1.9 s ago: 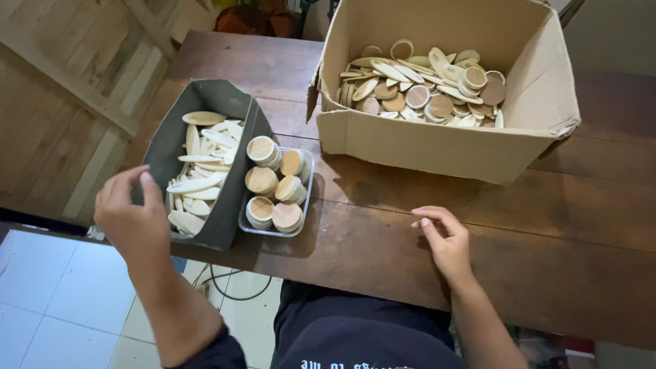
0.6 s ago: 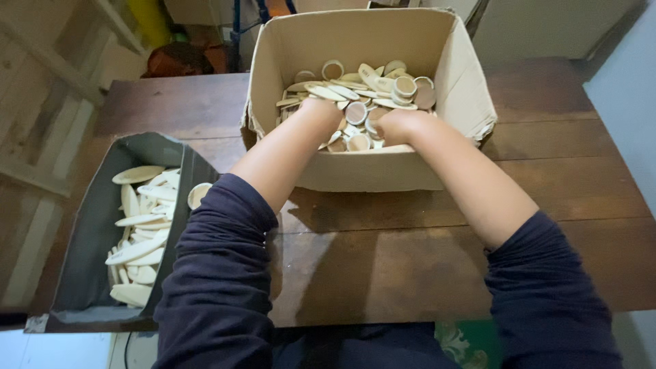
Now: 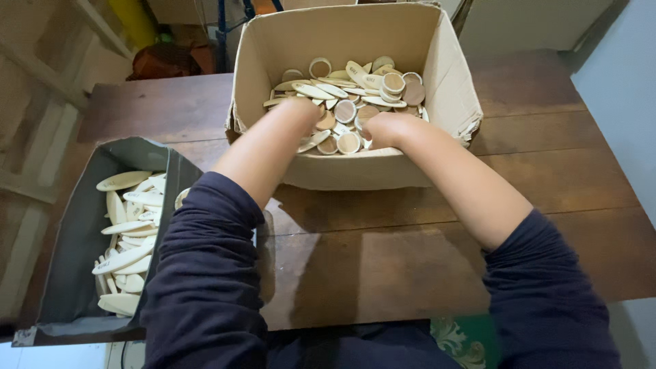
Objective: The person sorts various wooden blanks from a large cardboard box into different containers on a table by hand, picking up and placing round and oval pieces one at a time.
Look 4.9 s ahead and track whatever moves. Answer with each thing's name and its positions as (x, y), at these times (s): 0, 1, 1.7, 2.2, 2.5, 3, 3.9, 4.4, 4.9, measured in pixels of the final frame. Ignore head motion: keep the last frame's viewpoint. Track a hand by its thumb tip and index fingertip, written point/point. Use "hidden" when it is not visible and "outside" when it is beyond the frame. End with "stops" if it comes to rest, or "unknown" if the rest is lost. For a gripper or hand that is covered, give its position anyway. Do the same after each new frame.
round wooden disc with pale rim: hidden hidden (359, 89) (354, 224) (355, 228) (353, 229) (353, 237) (353, 233) (354, 231)
left hand: (319, 156)/(319, 137) (305, 115)/(303, 102) (348, 88)/(354, 84) (342, 221)/(345, 213) (344, 224)/(346, 214) (340, 224)/(341, 213) (356, 244)/(350, 221) (353, 246)/(349, 220) (347, 239)/(340, 211)
right hand: (370, 152)/(368, 143) (368, 155)/(368, 148) (371, 97)/(364, 81) (370, 223)/(364, 214) (367, 228)/(363, 220) (369, 230)/(364, 224) (354, 259)/(349, 223) (356, 252)/(357, 213) (359, 248)/(361, 210)

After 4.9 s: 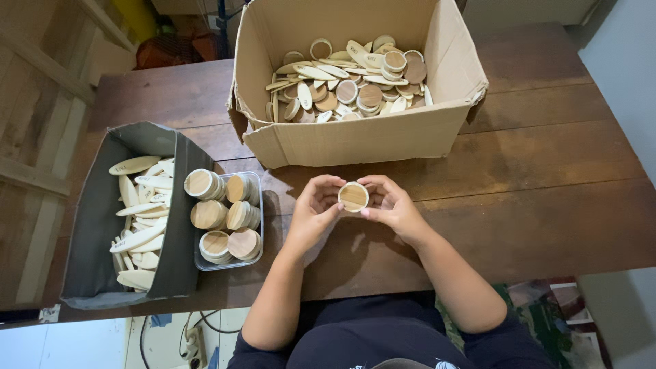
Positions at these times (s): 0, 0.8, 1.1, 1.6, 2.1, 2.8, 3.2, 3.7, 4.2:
round wooden disc with pale rim: (353, 197) (359, 202) (356, 202) (293, 190) (232, 186) hidden hidden hidden hidden
left hand: (346, 204)/(339, 178) (347, 204)/(341, 186) (347, 205)/(343, 183) (286, 201)/(277, 184) (239, 194)/(229, 180) (288, 139)/(283, 124) (330, 87)/(330, 87) (341, 122)/(332, 116) (343, 125)/(330, 120)
right hand: (358, 213)/(359, 178) (368, 202)/(370, 197) (370, 199)/(365, 196) (380, 191)/(376, 186) (367, 198)/(360, 196) (341, 224)/(335, 222) (350, 121)/(363, 136) (394, 114)/(394, 106) (406, 134)/(384, 130)

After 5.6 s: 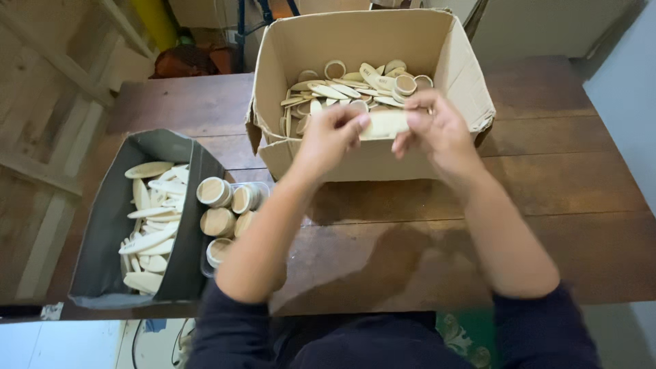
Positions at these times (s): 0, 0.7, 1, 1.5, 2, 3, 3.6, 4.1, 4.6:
oval surfboard-shaped wooden blank: (384, 125) (358, 214) (359, 220) (364, 211) (363, 210) (367, 213) (370, 211) (363, 226) (361, 213)
left hand: (367, 120)/(368, 121) (333, 208)/(343, 202) (341, 213)/(345, 208) (336, 212)/(341, 207) (337, 213)/(340, 207) (342, 216)/(350, 214) (363, 234)/(362, 226) (344, 217)/(344, 212) (330, 210)/(336, 206)
right hand: (408, 115)/(405, 102) (378, 217)/(376, 213) (378, 225)/(376, 219) (385, 215)/(383, 206) (390, 208)/(386, 201) (395, 203)/(393, 201) (367, 224)/(368, 209) (370, 220)/(368, 212) (384, 214)/(384, 206)

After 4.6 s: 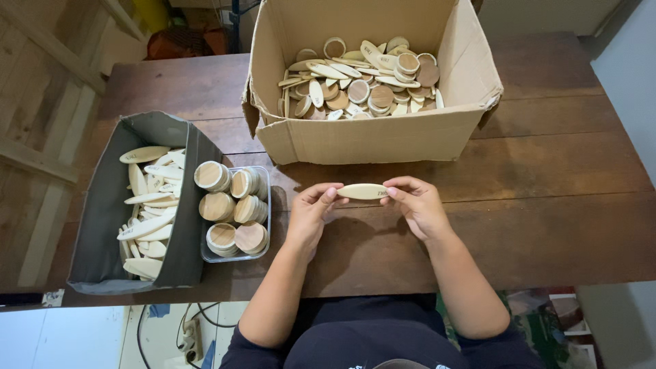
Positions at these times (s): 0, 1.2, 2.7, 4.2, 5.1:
oval surfboard-shaped wooden blank: (363, 192) (153, 183) (153, 213) stops
left hand: (331, 188)/(337, 184) (102, 204)/(104, 198) (325, 105)/(326, 98) (348, 115)/(346, 117) (345, 108)/(343, 114)
right hand: (388, 191)/(387, 183) (391, 188)/(382, 188) (375, 98)/(372, 97) (370, 131)/(371, 125) (378, 142)/(369, 130)

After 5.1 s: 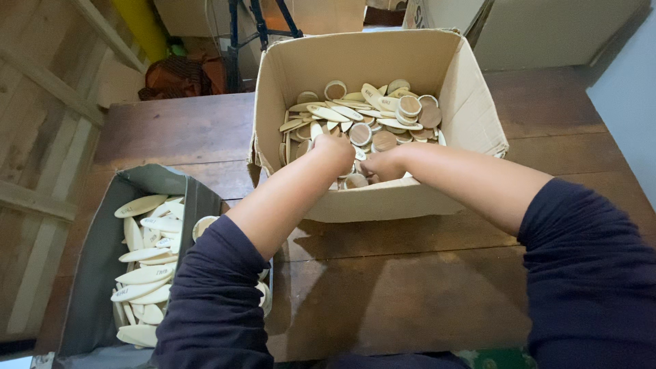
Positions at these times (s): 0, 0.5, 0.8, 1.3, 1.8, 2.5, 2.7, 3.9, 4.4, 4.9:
round wooden disc with pale rim: hidden (363, 150) (381, 124) (382, 245) (372, 257) (372, 259) (370, 261) (385, 258) (377, 250) (365, 253)
left hand: (344, 155)/(342, 160) (356, 141)/(354, 144) (380, 113)/(381, 119) (373, 251)/(377, 237) (366, 266)/(367, 251) (368, 267)/(367, 250) (377, 275)/(371, 251) (380, 278)/(376, 260) (359, 258)/(365, 255) (354, 266)/(354, 258)
right hand: (379, 190)/(369, 175) (372, 144)/(364, 149) (396, 130)/(387, 118) (399, 255)/(391, 238) (386, 264)/(380, 251) (371, 286)/(378, 244) (365, 290)/(374, 249) (397, 256)/(389, 247) (394, 256)/(394, 254) (397, 256)/(393, 259)

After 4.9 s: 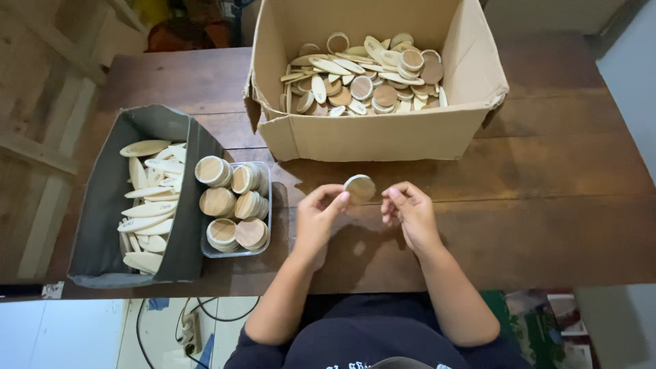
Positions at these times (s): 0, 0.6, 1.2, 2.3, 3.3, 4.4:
round wooden disc with pale rim: (360, 189) (208, 159) hidden (207, 164) stops
left hand: (348, 193)/(348, 187) (206, 169)/(206, 168) (229, 158)/(221, 148) (346, 95)/(343, 90) (347, 107)/(346, 107) (377, 52)/(374, 51)
right hand: (391, 189)/(386, 193) (385, 191)/(378, 194) (373, 193)/(367, 197) (399, 127)/(383, 123) (393, 126)/(386, 124) (424, 72)/(431, 67)

